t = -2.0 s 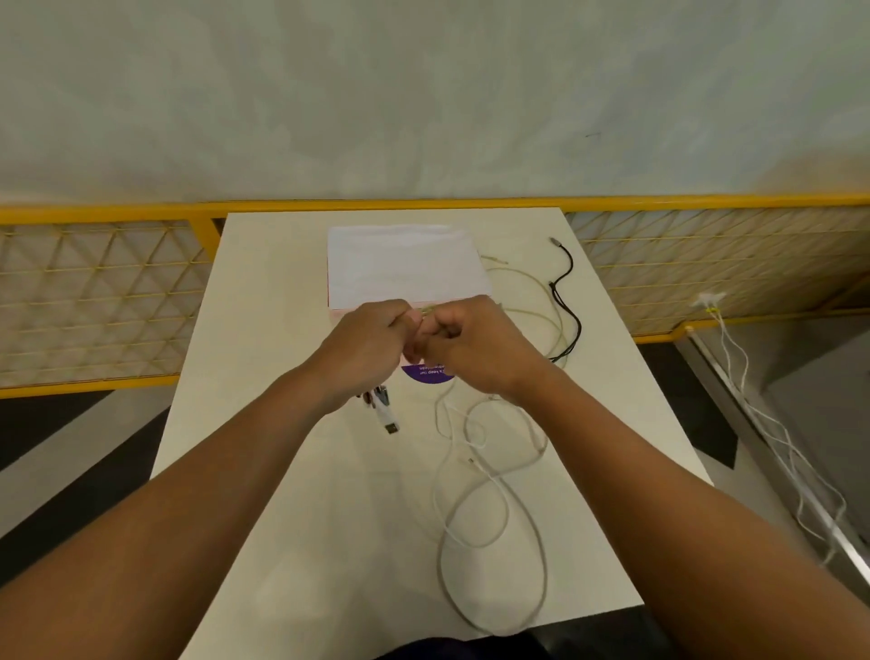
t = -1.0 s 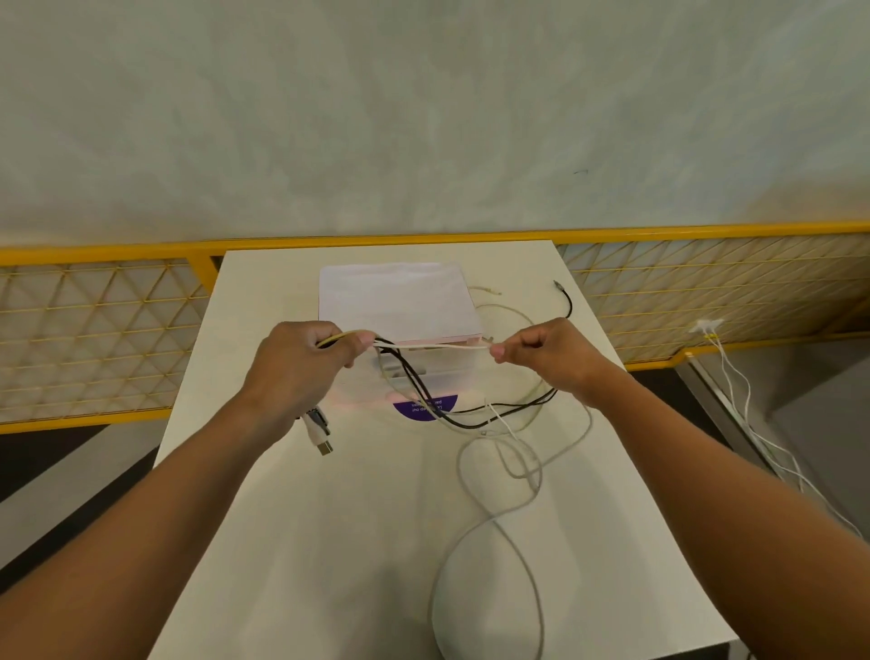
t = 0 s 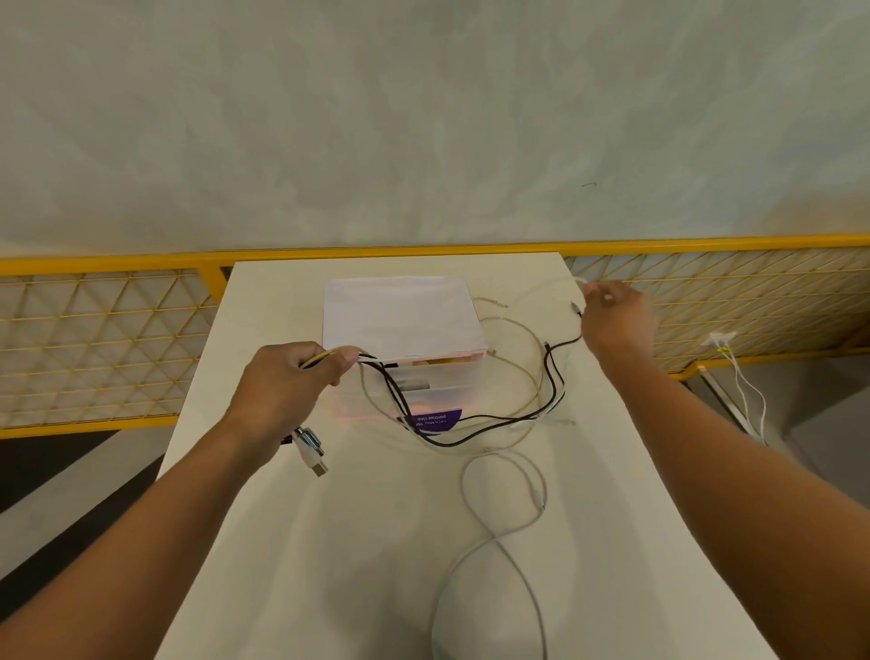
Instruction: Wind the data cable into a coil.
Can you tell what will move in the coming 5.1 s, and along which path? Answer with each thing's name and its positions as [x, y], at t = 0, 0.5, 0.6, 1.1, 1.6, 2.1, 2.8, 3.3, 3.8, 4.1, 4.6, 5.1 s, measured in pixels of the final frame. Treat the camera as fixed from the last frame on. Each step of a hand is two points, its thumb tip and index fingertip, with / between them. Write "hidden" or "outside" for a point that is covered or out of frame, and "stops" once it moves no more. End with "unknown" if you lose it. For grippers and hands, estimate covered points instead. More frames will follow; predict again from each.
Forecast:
bundle of black, white and yellow data cables: [394, 388] [398, 403] [398, 404] [396, 412] [405, 416] [400, 428] [408, 403] [404, 399] [387, 412] [387, 406] [370, 384] [358, 387]
light gray data cable: [493, 539] [493, 539] [493, 539] [493, 539] [499, 566] [493, 578] [511, 577] [455, 627] [418, 618] [435, 600] [366, 600] [352, 576]
left hand: [350, 342]/[329, 383] [364, 363]/[344, 403] [366, 368]/[344, 408] [365, 382]/[330, 414] [372, 384]/[347, 415] [374, 401]/[337, 433] [378, 384]/[376, 410] [385, 375]/[395, 391] [381, 374]/[384, 406] [376, 368]/[370, 415] [349, 386]/[371, 401] [297, 328]/[287, 383]
right hand: [596, 283]/[591, 287] [554, 277]/[549, 271] [551, 310]/[543, 304] [533, 424]/[531, 420] [543, 487]/[547, 472] [534, 493]/[552, 498] [555, 439]/[553, 451] [452, 410]/[437, 415] [392, 403]/[388, 402] [355, 412]/[353, 357] [352, 385]/[367, 389] [438, 397]/[442, 407]

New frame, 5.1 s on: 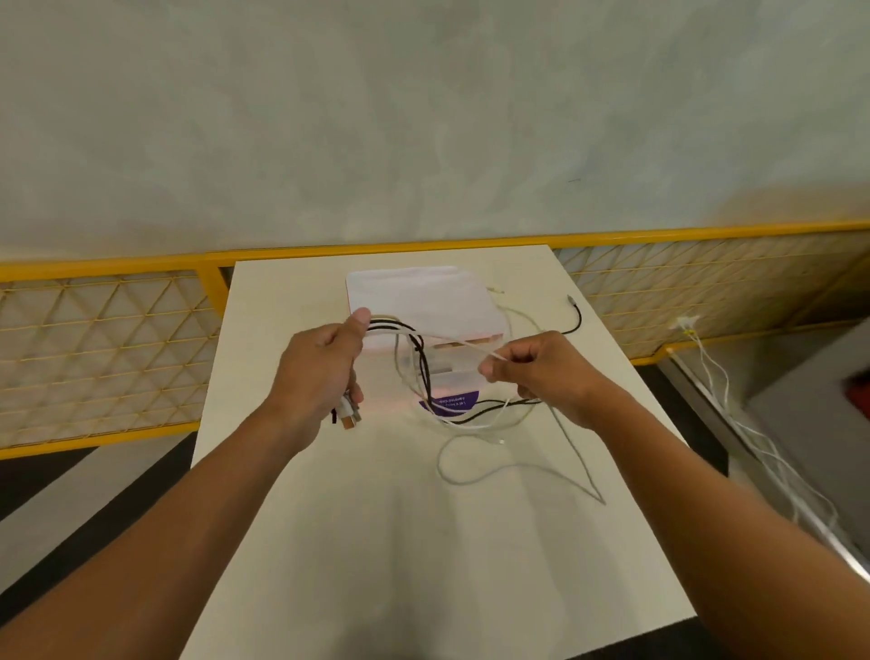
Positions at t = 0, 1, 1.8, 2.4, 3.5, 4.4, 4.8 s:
bundle of black, white and yellow data cables: [415, 361] [422, 351] [430, 346] [437, 355] [436, 366] [439, 367] [443, 366]
light gray data cable: [544, 456] [542, 386] [556, 291] [547, 403] [571, 405] [582, 411] [592, 362]
left hand: [361, 306]/[353, 358] [379, 297]/[373, 346] [400, 298]/[394, 344] [407, 312]/[390, 358] [407, 319]/[384, 363] [411, 322]/[390, 366] [416, 320]/[394, 363]
right hand: [484, 367]/[487, 377] [589, 306]/[592, 295] [614, 172]/[614, 148] [538, 319]/[546, 329] [565, 305]/[568, 316] [596, 300]/[605, 306] [629, 228]/[629, 246]

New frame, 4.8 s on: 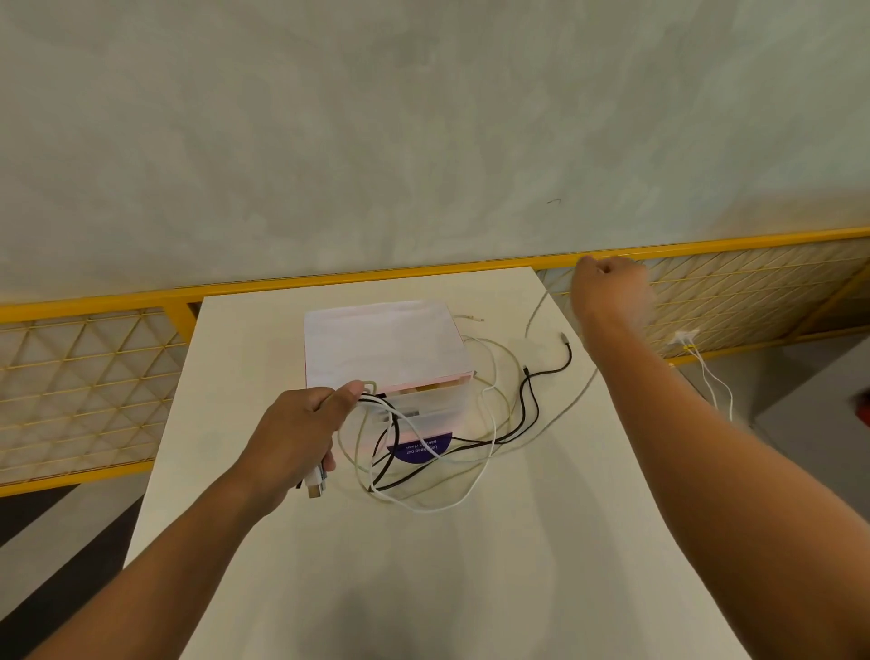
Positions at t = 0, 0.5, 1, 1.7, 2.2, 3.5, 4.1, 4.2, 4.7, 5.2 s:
bundle of black, white and yellow data cables: [387, 429] [383, 426] [386, 426] [397, 417] [434, 416] [368, 411] [375, 423] [377, 424] [379, 436] [382, 434]
light gray data cable: [551, 425] [517, 441] [513, 467] hidden hidden hidden hidden hidden hidden hidden
left hand: [357, 378]/[333, 428] [351, 379]/[324, 429] [353, 377]/[322, 428] [367, 367]/[358, 424] [407, 431]/[404, 410] [279, 345]/[326, 383] [357, 429]/[355, 381] [355, 440]/[353, 382] [345, 446]/[359, 402] [335, 394]/[358, 397]
right hand: [596, 265]/[594, 285] [533, 332]/[530, 326] [527, 369]/[526, 338] [359, 411]/[350, 415] [401, 341]/[431, 386] [358, 367]/[332, 381] [363, 386]/[336, 400] [358, 388]/[335, 401] [355, 411]/[344, 437] [353, 419]/[315, 407]

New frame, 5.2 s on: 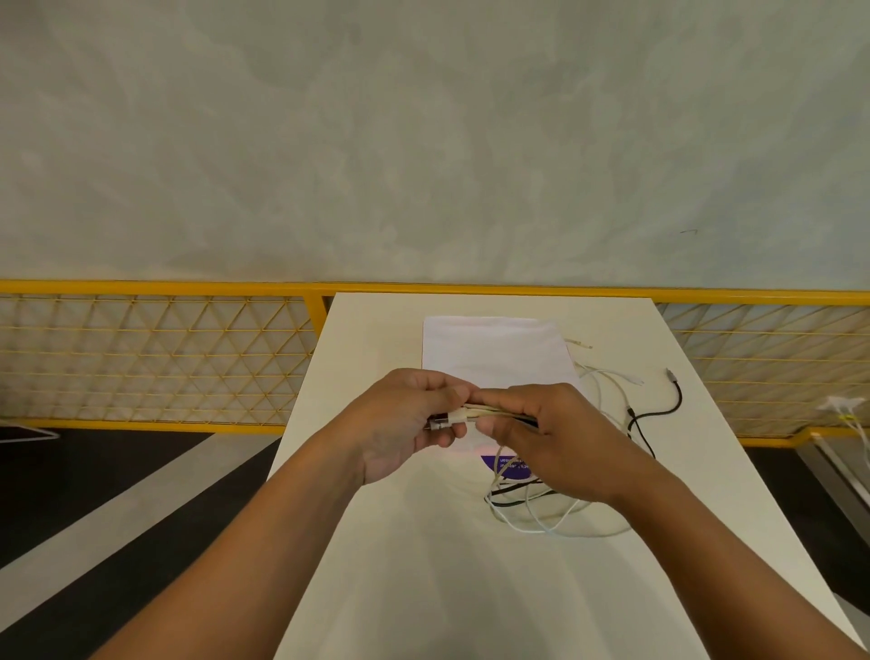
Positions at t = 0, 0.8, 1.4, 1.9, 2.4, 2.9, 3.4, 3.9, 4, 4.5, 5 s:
bundle of black, white and yellow data cables: [503, 438] [513, 427] [530, 434] [561, 425] [556, 412] [549, 425] [547, 423] [521, 421] [520, 424] [510, 406] [498, 397]
left hand: [463, 393]/[481, 400] [477, 401]/[486, 395] [547, 352]/[522, 410] [512, 386]/[525, 415] [494, 350]/[507, 384] [516, 374]/[508, 404] [509, 355]/[498, 407] [474, 349]/[464, 397] [481, 357]/[468, 405] [450, 321]/[445, 374] [439, 301]/[435, 354]
right hand: [479, 419]/[449, 401] [497, 401]/[474, 396] [503, 402]/[493, 413] [537, 380]/[533, 385] [541, 366]/[534, 371] [529, 363]/[529, 374] [528, 365]/[545, 382] [564, 376]/[580, 392] [559, 379]/[575, 395] [561, 359]/[564, 376] [579, 399]/[598, 422]

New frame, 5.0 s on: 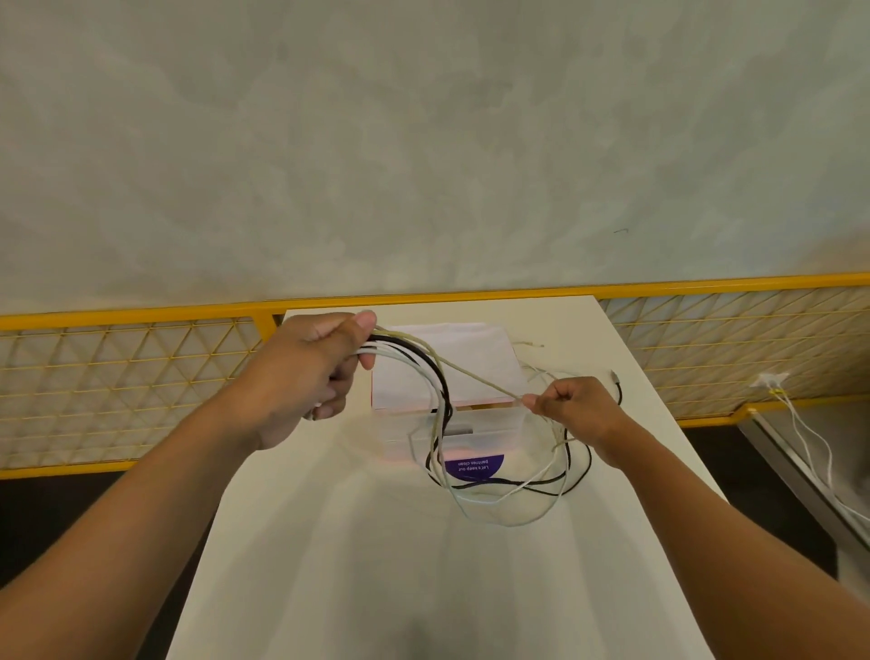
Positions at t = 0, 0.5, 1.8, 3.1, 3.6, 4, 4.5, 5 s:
bundle of black, white and yellow data cables: [439, 401] [430, 390] [463, 426] [459, 403] [451, 418] [445, 420] [447, 431] [454, 435]
left hand: [366, 313]/[366, 365] [331, 289]/[331, 340] [422, 359]/[415, 405] [396, 335]/[381, 387] [383, 340]/[364, 390] [389, 348]/[409, 377] [401, 373]/[398, 403] [429, 381]/[415, 418]
right hand: [522, 396]/[542, 417] [548, 431]/[569, 451] [424, 359]/[423, 366] [520, 393]/[542, 404] [548, 435]/[569, 448] [518, 450]/[518, 452] [421, 369]/[409, 364] [435, 363]/[421, 357]

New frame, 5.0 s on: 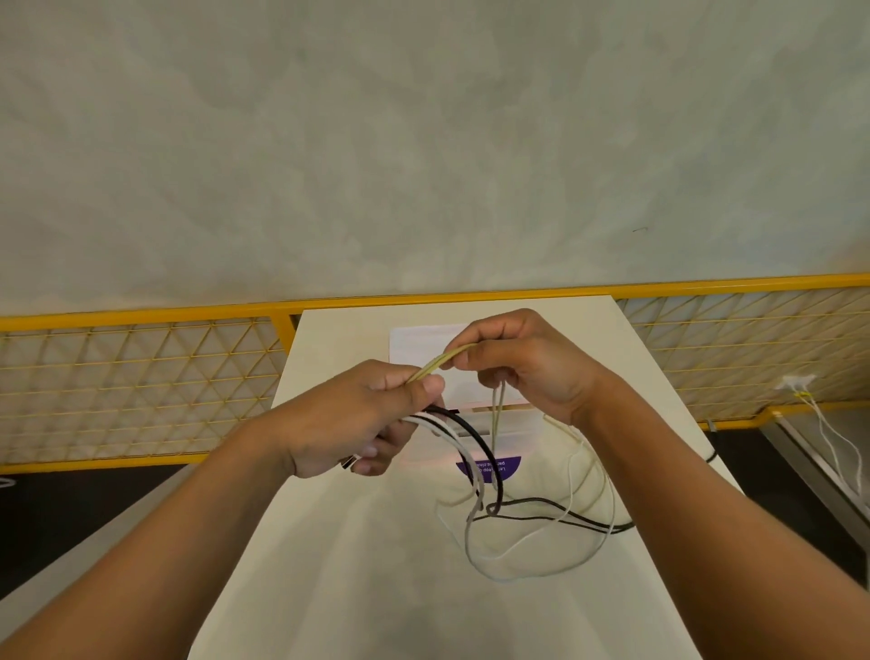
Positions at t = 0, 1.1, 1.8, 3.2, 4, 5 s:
bundle of black, white and yellow data cables: [476, 438] [462, 423] [457, 422] [471, 429] [474, 425] [477, 436]
left hand: [451, 383]/[436, 421] [403, 351]/[398, 384] [389, 334]/[395, 370] [427, 350]/[433, 385] [429, 356]/[426, 389] [454, 388]/[433, 423]
right hand: [457, 365]/[442, 359] [513, 383]/[527, 398] [546, 438]/[566, 449] [455, 386]/[439, 320] [449, 345]/[459, 351] [436, 351]/[449, 377]

